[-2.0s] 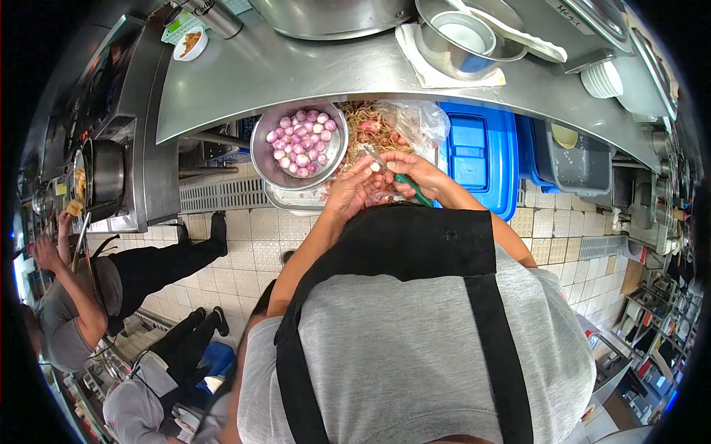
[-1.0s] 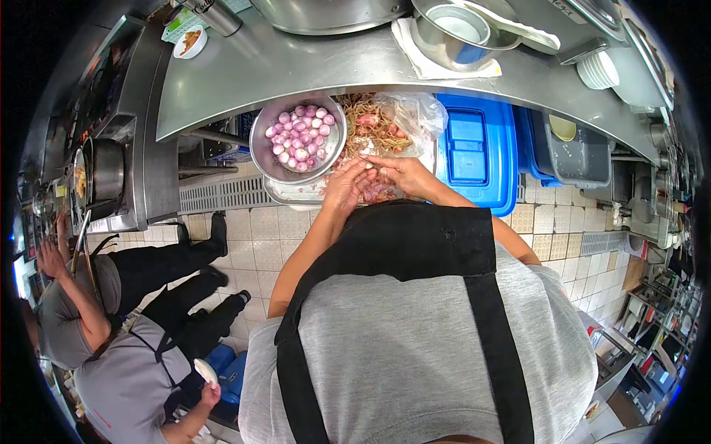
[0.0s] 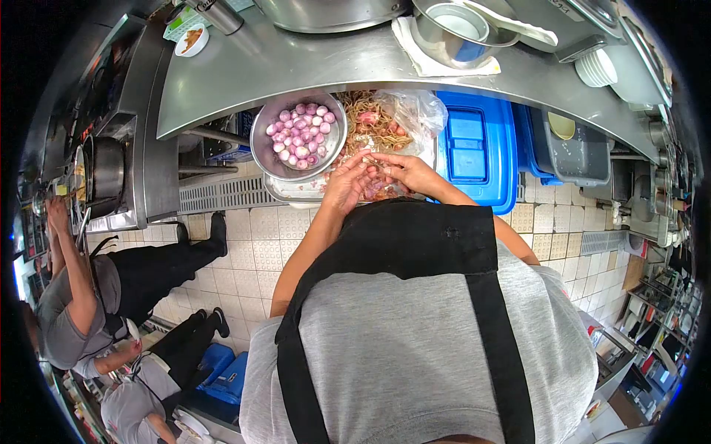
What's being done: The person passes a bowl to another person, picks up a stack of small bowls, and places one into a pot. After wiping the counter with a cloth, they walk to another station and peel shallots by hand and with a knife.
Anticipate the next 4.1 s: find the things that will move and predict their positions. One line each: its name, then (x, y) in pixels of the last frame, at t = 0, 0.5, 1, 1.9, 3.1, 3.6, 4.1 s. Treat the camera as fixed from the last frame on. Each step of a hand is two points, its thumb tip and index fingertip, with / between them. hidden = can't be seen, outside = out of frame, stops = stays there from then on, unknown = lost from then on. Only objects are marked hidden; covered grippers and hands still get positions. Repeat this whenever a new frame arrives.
right hand: (385, 172)/(374, 157) (385, 170)/(374, 157) (385, 171)/(373, 158) (387, 165)/(375, 155) (386, 165)/(376, 153) (386, 163)/(375, 152) (390, 158)/(379, 149)

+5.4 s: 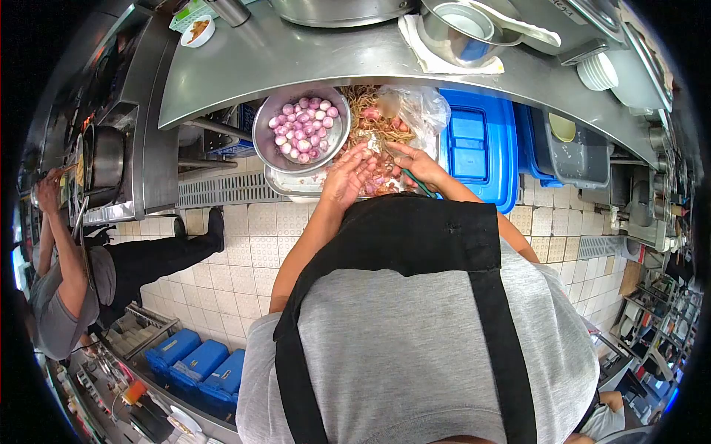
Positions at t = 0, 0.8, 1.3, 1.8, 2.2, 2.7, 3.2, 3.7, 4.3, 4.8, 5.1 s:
green-handled paring knife: (404, 171) (391, 163) (390, 162) (391, 162) (399, 171) (399, 166) (392, 162) (392, 163) (392, 164) (400, 168) (395, 165)
right hand: (396, 159)/(387, 149) (385, 162)/(374, 148) stops

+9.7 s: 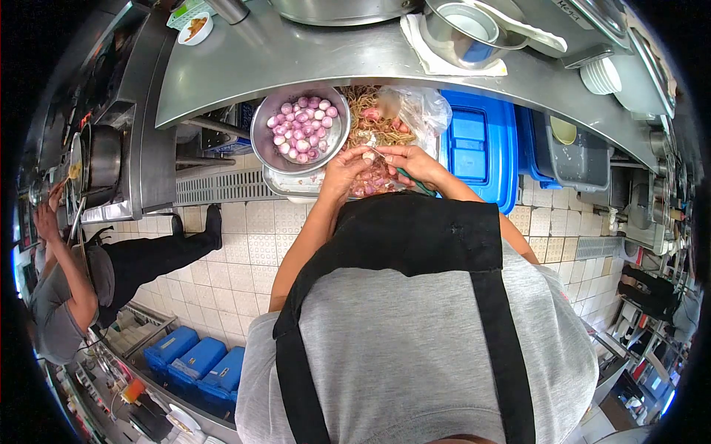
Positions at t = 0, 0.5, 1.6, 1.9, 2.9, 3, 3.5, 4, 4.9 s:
green-handled paring knife: (398, 170) (398, 170) (401, 171) (408, 177) (410, 149) (410, 149) (414, 144) (401, 166) (401, 168)
small pale shallot: (368, 157) (367, 159) (347, 146) hidden hidden hidden hidden hidden hidden
reddish unpeeled shallot: hidden hidden hidden hidden (385, 127) (381, 127) (381, 132) (373, 143) (379, 155)
left hand: (369, 159)/(370, 150) (368, 163)/(367, 151) (341, 148)/(341, 138) (335, 132)/(333, 119) (392, 131)/(387, 126) (389, 131)/(384, 128) (390, 138)/(385, 130) (366, 145)/(368, 136) (373, 155)/(376, 150)
right hand: (387, 160)/(376, 151) (385, 162)/(373, 151) (390, 162)/(378, 150) (396, 167)/(387, 156) (401, 136)/(396, 126) (397, 135)/(393, 125) (400, 128)/(397, 124) (391, 154)/(382, 139) (384, 158)/(382, 150)

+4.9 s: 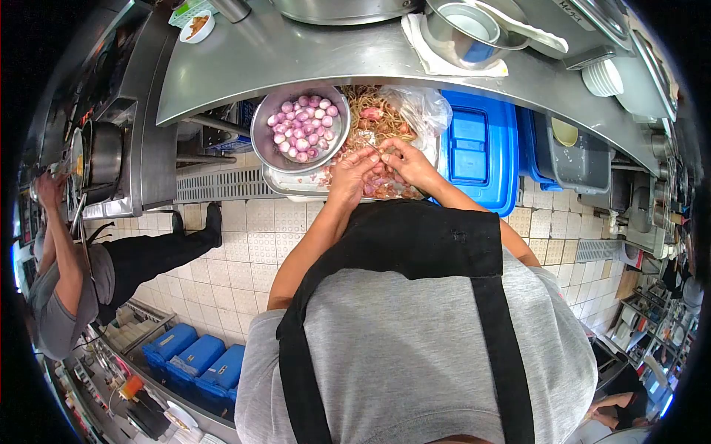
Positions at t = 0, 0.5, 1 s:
reddish unpeeled shallot: (379, 154) (377, 159) (365, 165)
left hand: (372, 155)/(375, 150) (370, 162)/(373, 158) (363, 171)/(361, 166)

